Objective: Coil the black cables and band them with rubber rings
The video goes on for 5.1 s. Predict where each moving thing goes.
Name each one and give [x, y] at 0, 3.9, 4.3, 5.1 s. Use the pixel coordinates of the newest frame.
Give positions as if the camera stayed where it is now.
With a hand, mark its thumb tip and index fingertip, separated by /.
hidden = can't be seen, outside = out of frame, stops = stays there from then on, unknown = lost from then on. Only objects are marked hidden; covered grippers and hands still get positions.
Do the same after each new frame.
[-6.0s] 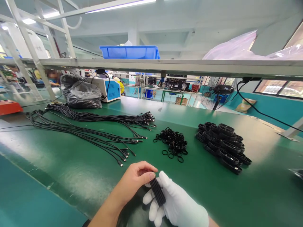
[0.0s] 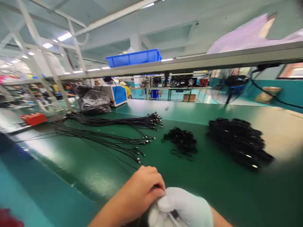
black cable: [173, 216] [180, 177] [173, 194] [174, 189]
left hand: [162, 189]/[165, 196] [162, 192]/[166, 199] [166, 185]/[164, 187] [165, 197]/[162, 193]
right hand: [161, 204]/[153, 224] [179, 167]/[174, 163] [174, 207]/[156, 208] [167, 184]/[160, 183]

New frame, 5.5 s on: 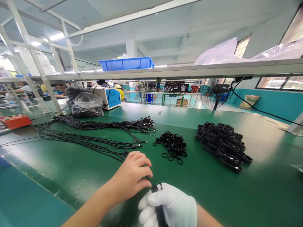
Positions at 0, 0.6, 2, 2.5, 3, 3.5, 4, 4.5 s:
black cable: [159, 203] [162, 199] [172, 206] [157, 205] [156, 198] [158, 187] [156, 190] [153, 194]
left hand: [151, 180]/[150, 181] [157, 195]/[153, 190] [161, 198]/[172, 198] [149, 194]/[161, 198] [152, 187]/[162, 195] [152, 184]/[156, 180] [151, 191]/[156, 184] [143, 190]/[152, 191]
right hand: [149, 199]/[141, 207] [161, 207]/[150, 219] unknown

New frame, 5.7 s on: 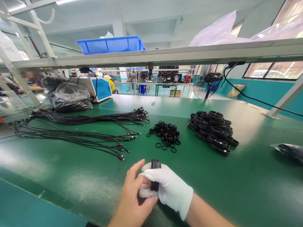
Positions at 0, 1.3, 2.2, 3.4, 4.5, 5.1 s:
black cable: [155, 175] [154, 182] [165, 173] [162, 166] [163, 177] [163, 175]
black rubber ring: [159, 145] [159, 145] [157, 145] [150, 176] [156, 180] [156, 173]
left hand: [151, 195]/[154, 188] [145, 182]/[154, 172] [159, 144]/[157, 143] [144, 179]/[150, 178] [153, 189]/[158, 201] [157, 174]/[152, 171]
right hand: [145, 175]/[149, 177] [148, 205]/[143, 199] [158, 175]/[154, 169] [153, 181]/[151, 162] [160, 201]/[153, 175] [162, 195]/[152, 170]

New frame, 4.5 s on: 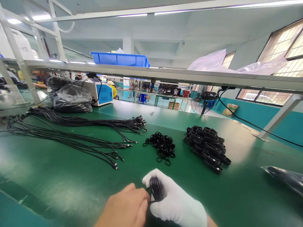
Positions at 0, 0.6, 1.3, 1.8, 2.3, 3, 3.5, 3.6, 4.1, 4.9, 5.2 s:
black cable: [157, 189] [157, 186] [147, 185] [146, 184] [143, 187] [141, 190] [140, 190] [140, 191] [145, 193] [143, 188] [145, 188]
black rubber ring: [149, 192] [150, 184] hidden hidden hidden hidden hidden hidden [143, 190] hidden hidden
left hand: [145, 201]/[149, 216] [151, 185]/[146, 181] [150, 179]/[148, 175] [144, 169]/[143, 176] [145, 190]/[141, 194] [132, 187]/[142, 178] [133, 184]/[141, 181] [134, 182]/[142, 181] [134, 170]/[138, 170] [135, 178]/[144, 178] [138, 176]/[145, 175]
right hand: [152, 214]/[147, 186] [155, 207]/[146, 181] [139, 198]/[138, 178] [139, 200]/[139, 184] [138, 206]/[139, 189] [135, 212]/[135, 187] [135, 220]/[132, 190] [135, 217]/[133, 188] [151, 189]/[135, 183] [139, 205]/[134, 181] [145, 196]/[139, 181]

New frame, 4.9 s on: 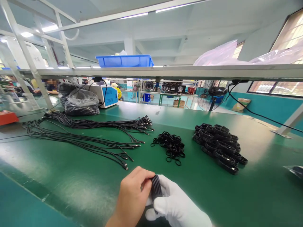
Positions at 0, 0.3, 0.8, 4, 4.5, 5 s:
black cable: hidden hidden hidden [108, 162] [105, 164] [140, 198]
left hand: [147, 178]/[156, 178] [149, 176]/[156, 175] [152, 179]/[156, 170] [113, 154]/[112, 150] [110, 162]/[110, 157] [145, 207]/[146, 204]
right hand: [154, 206]/[146, 181] [159, 196]/[151, 181] [165, 177]/[146, 192] unknown

